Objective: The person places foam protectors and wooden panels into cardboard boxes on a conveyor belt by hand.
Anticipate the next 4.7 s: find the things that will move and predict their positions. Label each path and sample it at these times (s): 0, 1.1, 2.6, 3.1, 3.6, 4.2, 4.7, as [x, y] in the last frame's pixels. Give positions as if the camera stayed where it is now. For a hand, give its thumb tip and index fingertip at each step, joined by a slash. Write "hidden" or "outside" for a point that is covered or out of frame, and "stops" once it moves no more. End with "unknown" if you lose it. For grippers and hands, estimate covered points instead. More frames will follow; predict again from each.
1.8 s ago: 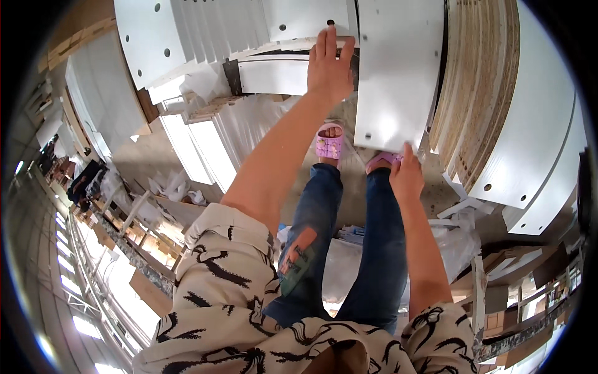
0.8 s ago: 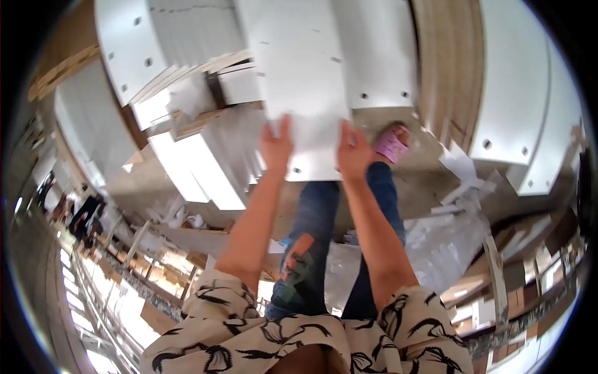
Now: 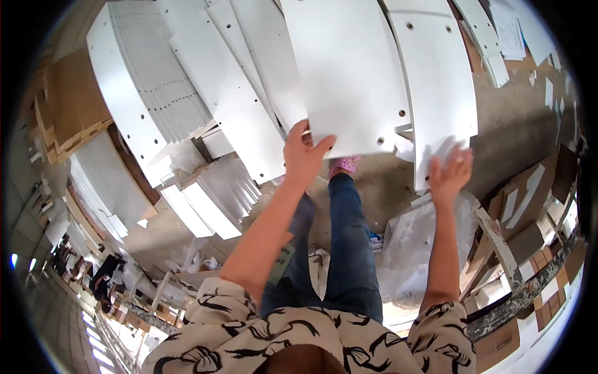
long white wooden panel: [266, 56] [266, 56] [266, 56] [266, 56] [233, 84] [239, 116] [262, 116]
medium white wooden panel: [224, 89] [224, 89] [224, 89] [224, 89] [249, 99] [273, 120] [283, 128]
short white wooden panel: [348, 70] [249, 123] [203, 154] [203, 154] [221, 140] [254, 165] [235, 181]
narrow grooved white panels: hidden [181, 213] [182, 215] [249, 127] [260, 121] [278, 189] [269, 199]
left hand: [339, 134]/[316, 120] [252, 152]/[244, 147] [216, 232]/[189, 227] [284, 161]/[244, 155] [271, 163]/[274, 157] [270, 220]/[274, 214] [268, 222]/[270, 216]
right hand: [439, 154]/[466, 144] [279, 121]/[294, 115] [263, 188]/[264, 177] [267, 120]/[279, 107] [270, 136]/[291, 121] [263, 93]/[274, 81] [260, 62]/[280, 41]

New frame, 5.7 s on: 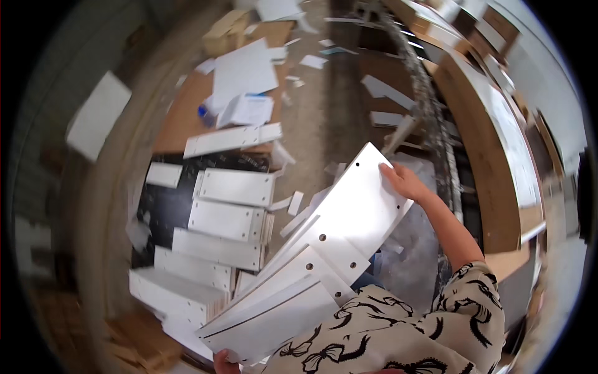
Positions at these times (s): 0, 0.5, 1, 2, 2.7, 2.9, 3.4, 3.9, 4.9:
long white wooden panel: [350, 215] [486, 194] [540, 151] [497, 163] [494, 161] [492, 163] [489, 162] [490, 158] [489, 153]
medium white wooden panel: [322, 252] [478, 186] [532, 122] [495, 131] [495, 125] [496, 127] [499, 128] [499, 126] [503, 115]
short white wooden panel: [285, 280] [504, 183] [514, 109] [487, 103] [489, 109] [492, 113] [502, 114] [502, 114] [492, 105]
narrow grooved white panels: [271, 323] [424, 162] [509, 102] [470, 105] [470, 109] [472, 112] [479, 102] [480, 100] hidden
left hand: [221, 353]/[225, 346] [306, 112]/[307, 116] [497, 58]/[490, 60] [469, 80]/[460, 82] [485, 104]/[474, 96] [483, 106]/[475, 98] [482, 98]/[477, 95] [481, 98]/[477, 98] [525, 170]/[513, 169]
right hand: [382, 167]/[389, 174] [528, 191]/[520, 205] [552, 224]/[542, 236] [510, 208]/[501, 217] [509, 198]/[503, 211] [507, 198]/[502, 211] [506, 192]/[503, 208] [505, 187]/[503, 199] [494, 177]/[494, 173]

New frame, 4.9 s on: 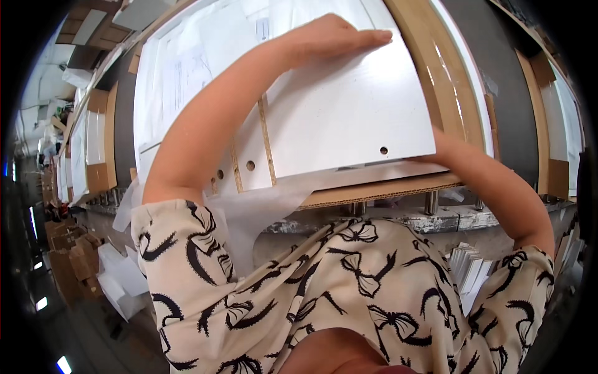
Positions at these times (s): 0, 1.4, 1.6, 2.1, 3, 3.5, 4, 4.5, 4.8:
long white wooden panel: [318, 117] [309, 137] [301, 140] [301, 140] hidden hidden hidden hidden hidden
medium white wooden panel: [249, 150] [225, 160] [166, 197] [166, 197] [166, 197] [166, 197] hidden hidden hidden
short white wooden panel: [222, 168] [199, 135] [191, 143] [191, 143] [191, 143] [191, 143] hidden hidden hidden
narrow grooved white panels: hidden [202, 154] [206, 157] [190, 160] [316, 128] [294, 131] hidden hidden hidden
open cardboard box with white panels: [290, 84] [290, 84] [290, 84] [290, 84] [290, 84] [255, 100] [280, 88] [250, 81] [262, 127]
left hand: [388, 45]/[358, 57] [191, 122]/[183, 118] [167, 153]/[150, 146] [160, 150]/[149, 170] [252, 151]/[249, 115] [246, 142]/[236, 118] [180, 252]/[162, 241] [397, 313]/[401, 315] [333, 301]/[334, 300]
right hand: [384, 135]/[372, 125] [355, 112]/[345, 88] [312, 121]/[305, 93] [211, 182]/[185, 142] [385, 150]/[331, 103] [349, 154]/[306, 110] [297, 95]/[303, 63] [297, 87]/[303, 69] [293, 244]/[281, 216]

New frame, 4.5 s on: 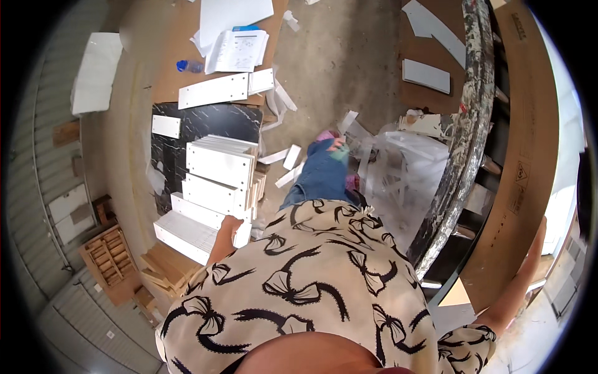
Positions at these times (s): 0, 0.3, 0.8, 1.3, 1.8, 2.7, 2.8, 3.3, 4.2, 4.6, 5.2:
long white foam strip: hidden hidden hidden hidden [394, 190] [362, 219] [347, 205] [330, 245] [356, 227] [366, 216] [561, 252]
short white foam strip: hidden hidden hidden hidden hidden hidden hidden hidden [348, 277] [383, 273] [549, 288]
open cardboard box with white panels: [533, 159] [538, 185] hidden hidden hidden hidden hidden hidden hidden [544, 123] [544, 123]
left hand: [248, 212]/[242, 216] [286, 133]/[284, 132] [336, 160]/[335, 157] [376, 206]/[380, 205] [378, 197]/[382, 196] [354, 231]/[349, 225] [343, 225]/[340, 218] [326, 252]/[326, 238] [328, 237]/[334, 218] [345, 246]/[351, 226] [484, 167]/[492, 147]
right hand: [540, 222]/[539, 227] [508, 191]/[522, 190] [372, 223]/[374, 223] [391, 200]/[401, 195] [419, 195]/[417, 195] [339, 237]/[343, 234] [353, 262]/[355, 259] [373, 285]/[374, 283] [347, 287]/[350, 288] [365, 288]/[372, 281] [528, 292]/[538, 287]

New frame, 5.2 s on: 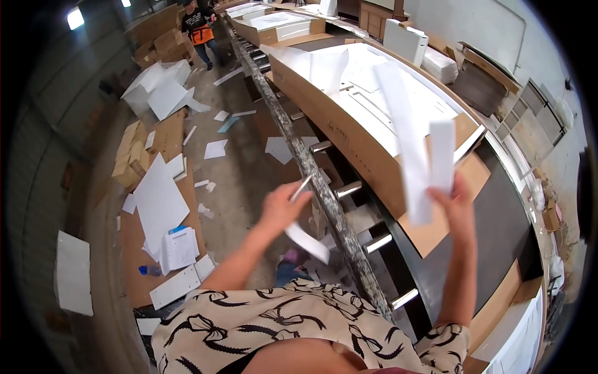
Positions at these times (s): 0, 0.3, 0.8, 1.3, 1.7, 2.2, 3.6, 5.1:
short white foam strip: [442, 157] [423, 104] [400, 122] [345, 97] [343, 97] [341, 93] hidden hidden
left hand: [304, 201]/[300, 187] [334, 113]/[336, 107] [332, 108]/[335, 104] [335, 94]/[344, 92] [333, 98]/[343, 93] [329, 93]/[337, 89] [264, 364]/[264, 364] outside
right hand: [432, 190]/[437, 176] [432, 122]/[433, 117] [408, 130]/[414, 132] [339, 93]/[357, 98] [344, 96]/[351, 97] [365, 110]/[376, 103] [330, 204]/[329, 200] outside

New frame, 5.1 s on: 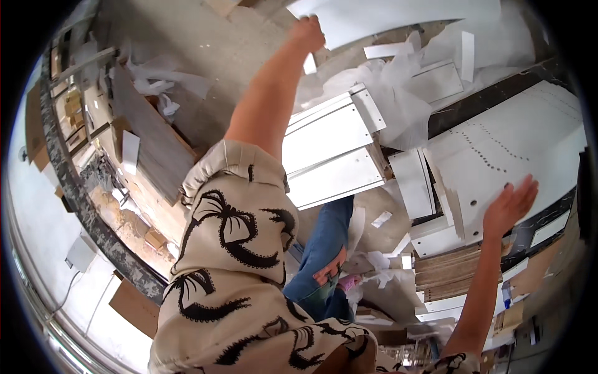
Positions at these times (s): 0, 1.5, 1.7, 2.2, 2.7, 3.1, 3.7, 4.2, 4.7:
wide white foam sheet: [388, 19] outside outside outside outside outside outside hidden hidden
left hand: [312, 29]/[307, 20] [363, 368]/[370, 364] outside outside outside outside outside [327, 372]/[327, 370] [309, 365]/[306, 361]
right hand: [508, 182]/[528, 172] outside outside outside outside [319, 373]/[318, 372] outside [331, 353]/[333, 349] [407, 324]/[412, 319]

